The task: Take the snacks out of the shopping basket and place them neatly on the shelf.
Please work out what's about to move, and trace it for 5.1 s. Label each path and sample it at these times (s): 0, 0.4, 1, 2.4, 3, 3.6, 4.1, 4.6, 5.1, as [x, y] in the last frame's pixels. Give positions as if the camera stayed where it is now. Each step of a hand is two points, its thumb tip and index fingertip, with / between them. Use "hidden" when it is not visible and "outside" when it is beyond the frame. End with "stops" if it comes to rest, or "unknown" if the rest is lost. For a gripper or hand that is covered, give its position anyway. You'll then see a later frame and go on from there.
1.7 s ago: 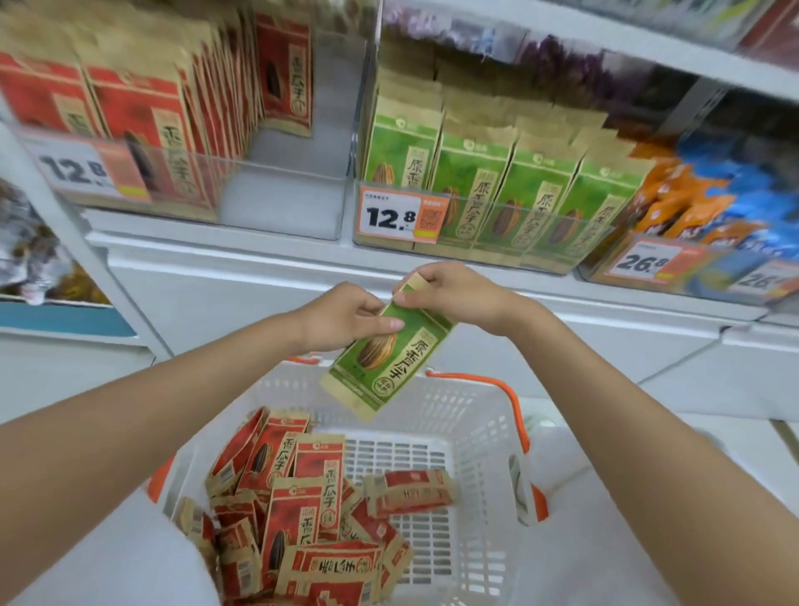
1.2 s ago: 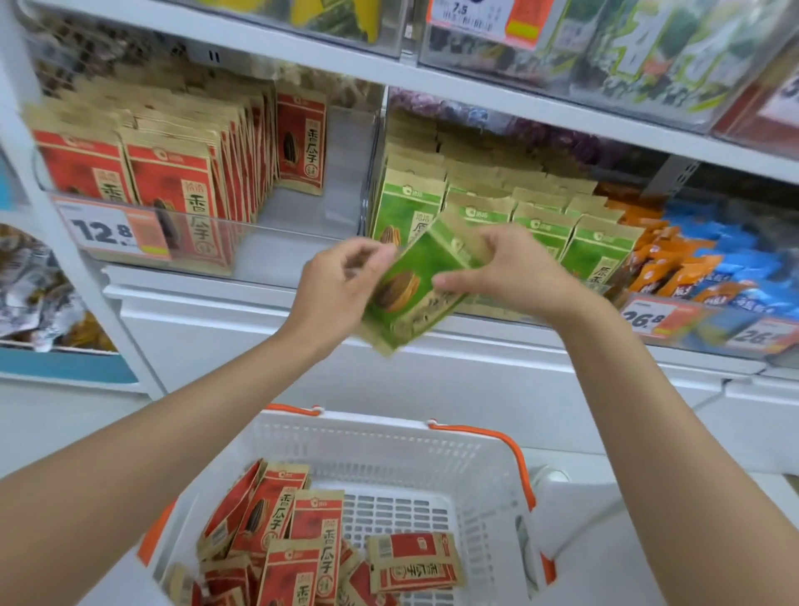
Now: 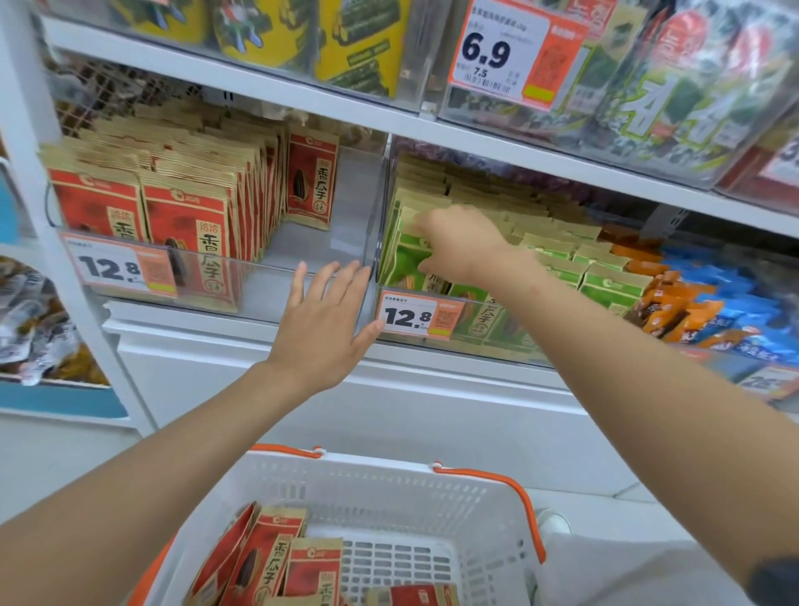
green sunflower seed packet: [412, 250] [409, 254] [420, 264] stops
red sunflower seed packet: [412, 596] [412, 596] [412, 596] [390, 598] [403, 456] [339, 246] [316, 196] [318, 186] [314, 184]
left hand: [381, 317]/[360, 272] [382, 320]/[359, 275] [381, 312]/[363, 264] [355, 535]/[353, 537] [368, 443]/[361, 420] [293, 275]/[277, 262] [231, 222]/[214, 166] stops
right hand: [423, 258]/[421, 235] [420, 262]/[425, 216] [430, 243]/[435, 209] outside/[412, 570] [424, 457]/[415, 458] [334, 299]/[347, 266] [319, 226]/[329, 209] [323, 208]/[341, 194] [317, 199]/[330, 210]

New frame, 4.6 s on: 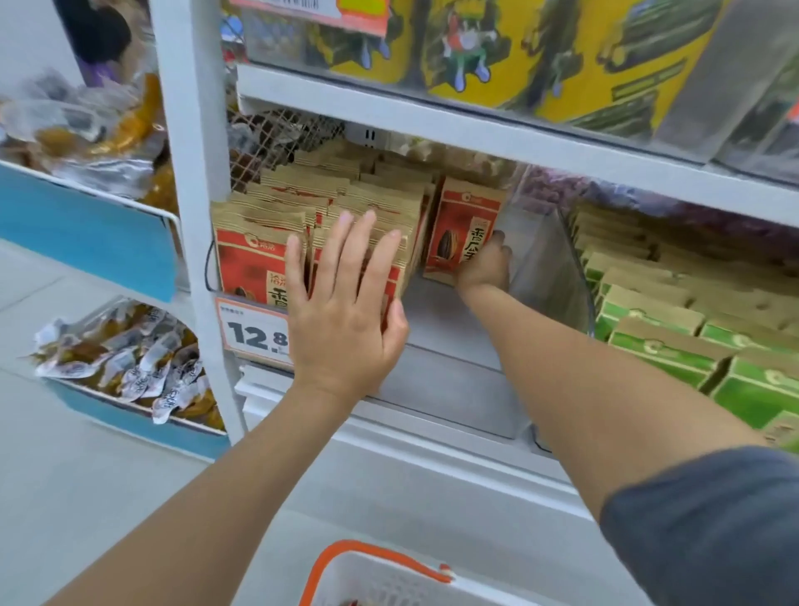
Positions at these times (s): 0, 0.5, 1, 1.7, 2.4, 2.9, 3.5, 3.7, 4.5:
red sunflower seed packet: outside outside outside outside outside outside [557, 596] [566, 434] [451, 242]
left hand: [386, 293]/[385, 227] [387, 294]/[383, 229] [396, 308]/[383, 228] outside outside [465, 599]/[459, 581] [525, 470]/[503, 463] [399, 345]/[384, 302] [405, 329]/[373, 262]
right hand: [466, 259]/[486, 242] [461, 247]/[469, 259] [443, 263]/[460, 232] outside outside outside outside/[571, 603] [562, 478]/[565, 457] [452, 272]/[457, 263]

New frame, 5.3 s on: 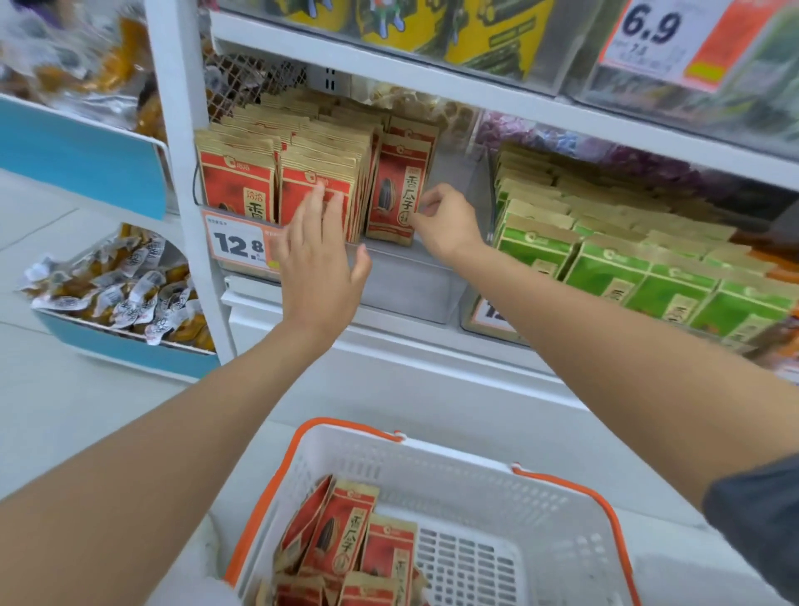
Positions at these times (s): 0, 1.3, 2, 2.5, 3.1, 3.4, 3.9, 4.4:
red sunflower seed packet: hidden outside [459, 485] [427, 463] [453, 407] [442, 356] [425, 177] [401, 187]
left hand: [357, 245]/[336, 202] [401, 517]/[392, 531] [426, 436]/[418, 440] [453, 467]/[440, 466] [432, 373]/[448, 392] [409, 322]/[425, 341] [346, 209]/[319, 150] [342, 214]/[321, 156]
right hand: [415, 213]/[420, 206] outside [524, 478]/[504, 469] [486, 453]/[477, 442] [467, 429]/[468, 417] [443, 385]/[452, 361] [419, 200]/[435, 192] [395, 219]/[427, 197]

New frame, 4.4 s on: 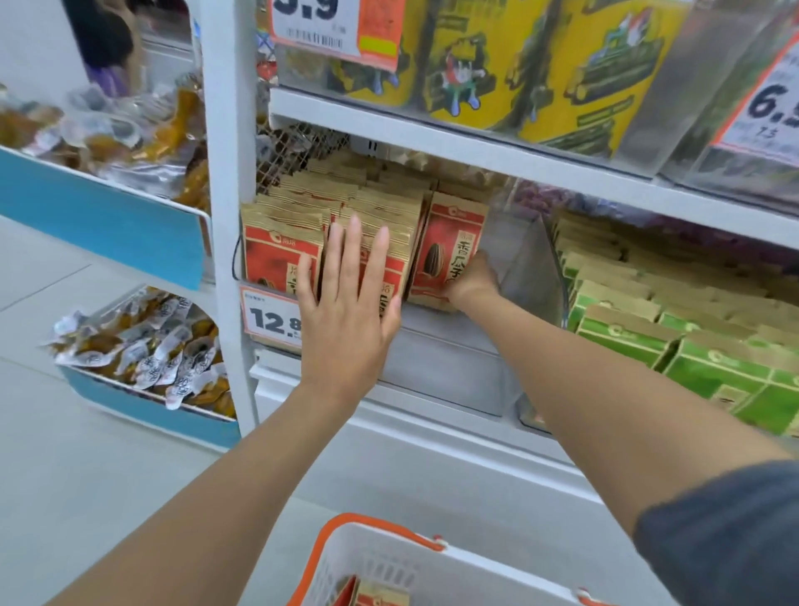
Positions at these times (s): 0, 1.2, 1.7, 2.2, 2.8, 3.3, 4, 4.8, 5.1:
red sunflower seed packet: [447, 251] [443, 347] stops
green sunflower seed packet: outside outside outside outside outside [652, 527] [662, 353] [633, 347] [615, 348]
left hand: [392, 292]/[374, 230] [447, 490]/[445, 497] outside outside outside [571, 529]/[565, 496] [574, 381]/[578, 307] [580, 354]/[572, 281] [574, 347]/[579, 278]
right hand: [439, 284]/[472, 260] [496, 493]/[494, 485] outside outside [629, 581]/[609, 579] [649, 507]/[656, 467] [660, 327]/[672, 290] [624, 336]/[650, 314] [612, 334]/[616, 316]

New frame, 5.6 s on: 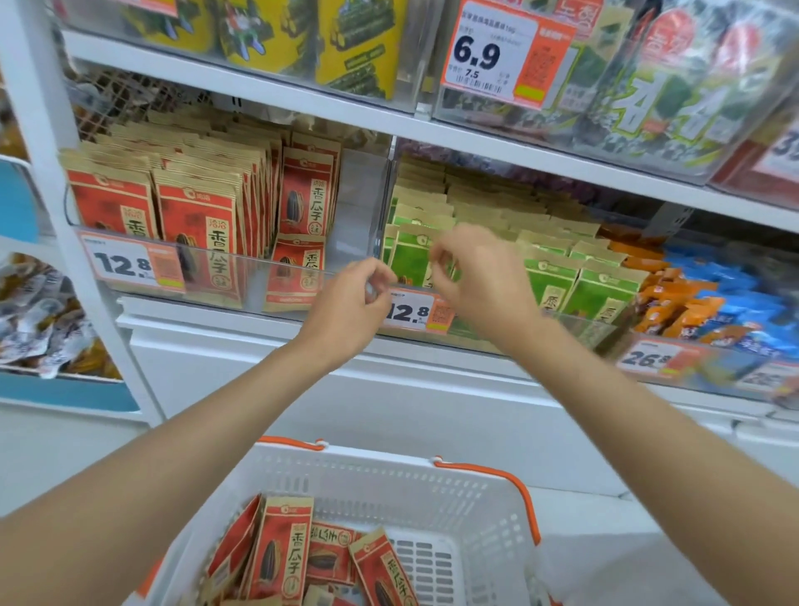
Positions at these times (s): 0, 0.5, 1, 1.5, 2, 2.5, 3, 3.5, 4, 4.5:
red sunflower seed packet: [383, 571] [383, 571] [381, 585] [381, 508] [314, 270] [295, 239] [285, 237] [300, 208] [301, 204] [292, 241]
left hand: [385, 291]/[399, 282] [343, 493]/[342, 506] [336, 513]/[338, 516] [359, 458]/[359, 458] [249, 234]/[242, 219] [221, 233]/[198, 179] [222, 237]/[200, 181] [220, 238]/[203, 184] [220, 240]/[206, 188] [239, 267]/[235, 241]
right hand: [442, 259]/[435, 260] [408, 536]/[410, 537] outside/[399, 590] [380, 521]/[384, 501] [332, 290]/[339, 269] [301, 241]/[296, 236] [284, 250]/[286, 243] [276, 240]/[321, 216] [295, 240]/[322, 233] [308, 220]/[317, 192]

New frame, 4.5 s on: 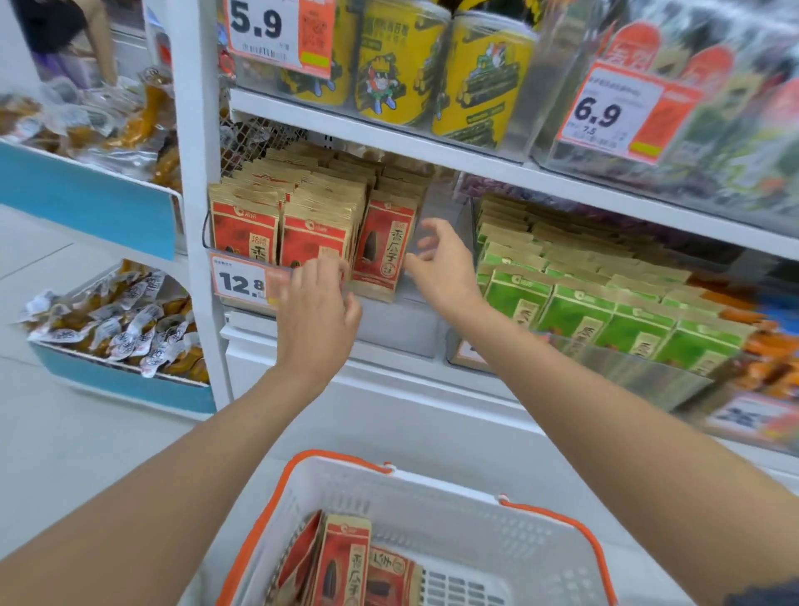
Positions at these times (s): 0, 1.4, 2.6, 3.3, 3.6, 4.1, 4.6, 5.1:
red sunflower seed packet: hidden [436, 525] [386, 264] [392, 239] [385, 242] stops
left hand: [346, 294]/[344, 270] [425, 531]/[425, 509] [329, 249]/[318, 208] [328, 251]/[315, 206] [330, 251]/[315, 206] [330, 255]/[317, 208] [337, 270]/[323, 227] [405, 493]/[396, 513]
right hand: [409, 254]/[417, 228] [456, 491]/[449, 497] [383, 266]/[394, 265] [381, 259]/[413, 233] [376, 266]/[409, 246] [375, 266]/[405, 245] [392, 260]/[410, 251] [448, 492]/[438, 483]

